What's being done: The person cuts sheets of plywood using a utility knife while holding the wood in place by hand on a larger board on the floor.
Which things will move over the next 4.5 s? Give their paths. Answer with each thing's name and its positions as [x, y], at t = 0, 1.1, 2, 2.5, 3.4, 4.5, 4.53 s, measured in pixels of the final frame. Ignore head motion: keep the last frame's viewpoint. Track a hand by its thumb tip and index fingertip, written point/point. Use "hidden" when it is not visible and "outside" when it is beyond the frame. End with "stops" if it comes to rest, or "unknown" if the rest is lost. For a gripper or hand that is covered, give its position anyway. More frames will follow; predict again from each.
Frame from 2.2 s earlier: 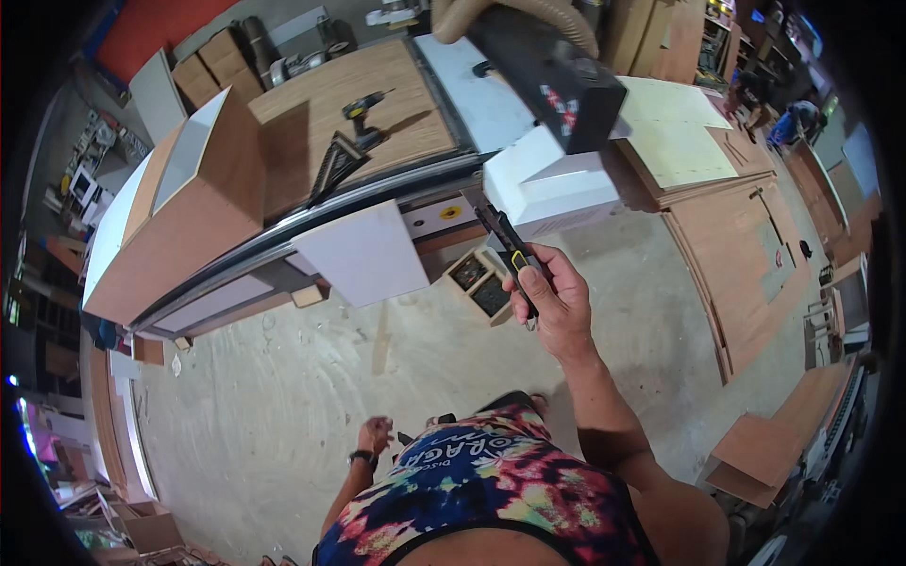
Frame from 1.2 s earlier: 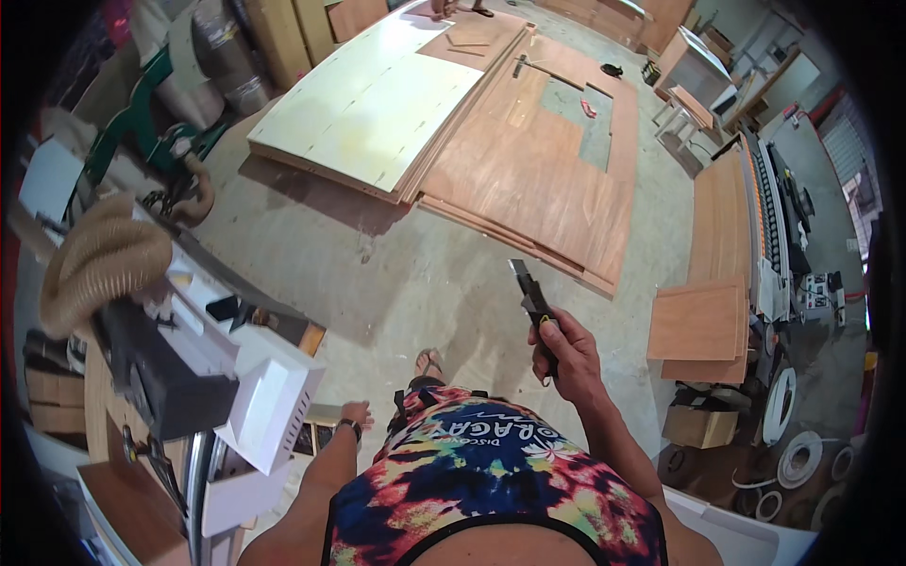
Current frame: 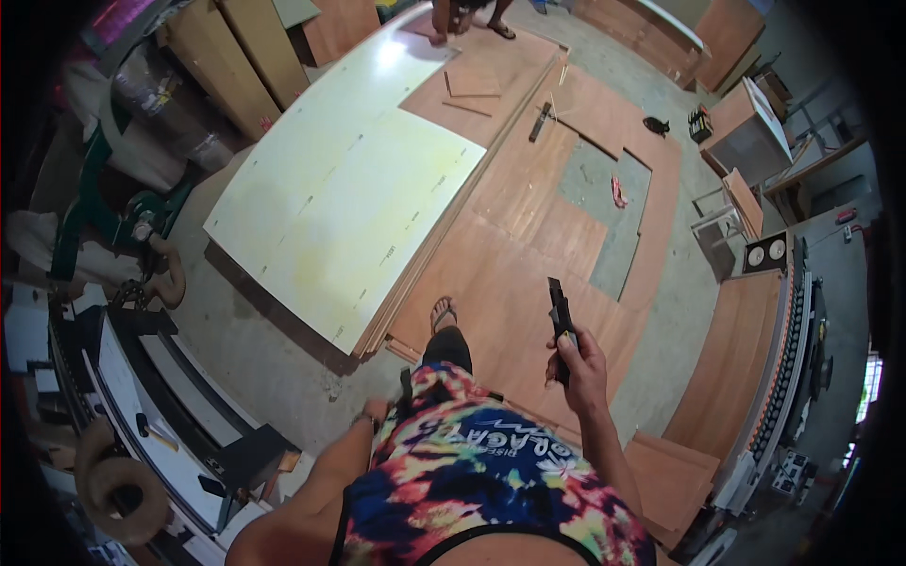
black and yellow utility knife: [562, 323] [642, 243] [617, 148] [603, 111] [563, 80] [501, 72] [502, 71]
left hand: [392, 406]/[393, 412] [460, 287]/[457, 295] [487, 137]/[478, 145] [568, 130]/[564, 135] [591, 104]/[594, 114] [479, 124]/[459, 126] [479, 124]/[459, 127]
right hand: [562, 340]/[559, 327] [640, 247]/[643, 255] [625, 193]/[629, 201] [602, 115]/[607, 121] [568, 82]/[565, 84] [501, 78]/[504, 76] [502, 78]/[505, 76]

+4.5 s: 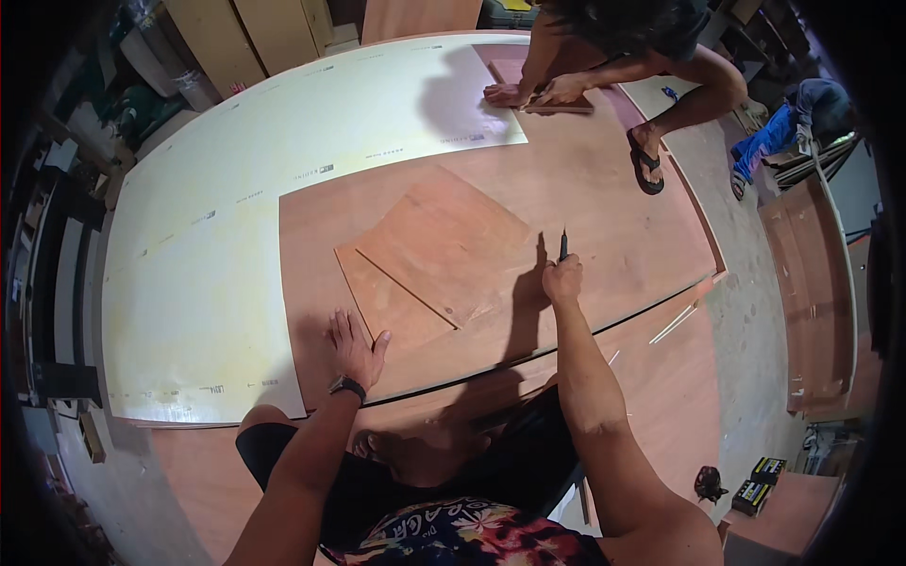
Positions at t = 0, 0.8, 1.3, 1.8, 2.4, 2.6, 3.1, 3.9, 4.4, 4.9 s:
black and yellow utility knife: [563, 246] [558, 268] [557, 268] [555, 268] [555, 269] [555, 268] [557, 267] [562, 268] [572, 247] [548, 233]
right hand: [549, 261]/[563, 260] [549, 275]/[566, 279] [548, 275]/[565, 281] [547, 274]/[563, 280] [547, 276]/[564, 279] [548, 276]/[564, 280] [548, 276]/[566, 281] [552, 277]/[569, 281] [551, 259]/[564, 257] [536, 246]/[548, 247]

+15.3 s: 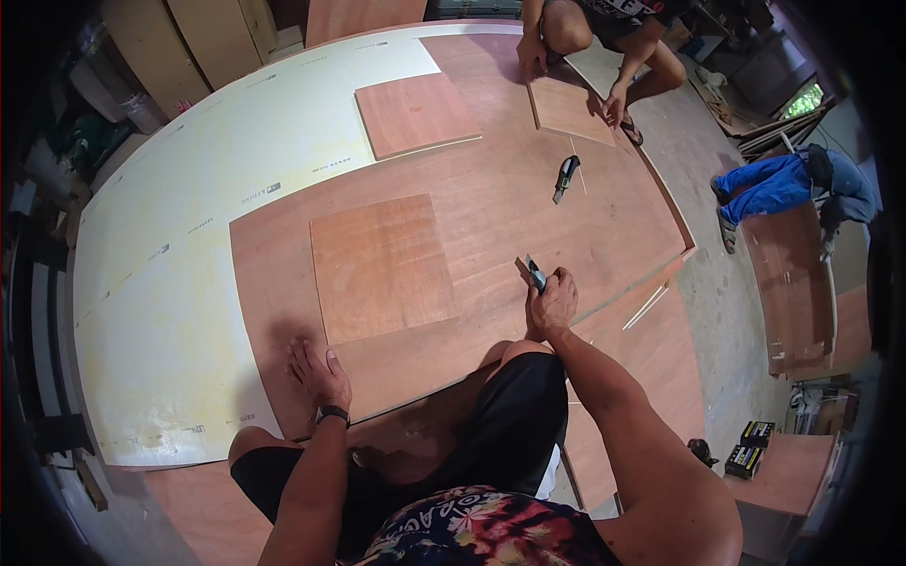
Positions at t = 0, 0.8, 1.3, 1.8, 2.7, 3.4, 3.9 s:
black and yellow utility knife: [537, 276] [531, 276] [533, 289] [575, 520] [671, 273] [615, 103] [518, 77]
left hand: [328, 355]/[304, 341] [329, 360]/[300, 345] [326, 370]/[313, 356] outside [420, 265]/[419, 299] [420, 251]/[423, 292] [398, 157]/[397, 181]
right hand: [534, 286]/[548, 279] [535, 288]/[548, 278] [522, 297]/[535, 305] [567, 520]/[574, 531] [666, 262]/[654, 275] [610, 93]/[600, 111] [512, 74]/[508, 82]

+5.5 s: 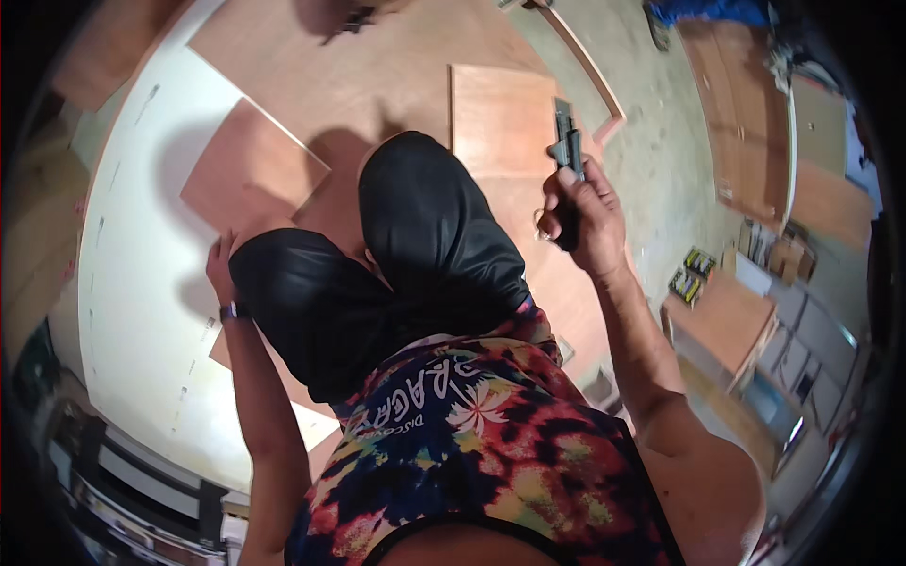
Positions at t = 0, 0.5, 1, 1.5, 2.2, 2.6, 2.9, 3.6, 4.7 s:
black and yellow utility knife: [568, 163] [607, 350] [654, 363] [646, 302] [620, 218] [557, 134] [540, 137] [540, 147] [513, 155]
square plywood panel: [503, 123] [503, 123] [503, 123] [503, 123] [503, 123] [502, 130] [502, 136] [504, 193] [484, 211]
left hand: [224, 232]/[231, 232] [299, 197]/[296, 201] [310, 332]/[303, 331] [464, 344]/[450, 342] [491, 199]/[454, 192] [479, 153]/[432, 149] [455, 154]/[410, 153] [470, 229]/[469, 243] [474, 154]/[450, 146]
right hand: [563, 175]/[550, 159] [609, 345]/[598, 343] [650, 364]/[644, 359] [643, 310]/[638, 303] [609, 228]/[612, 223] [549, 156]/[551, 144] [534, 157]/[533, 144] [534, 167]/[534, 162] [519, 167]/[505, 155]

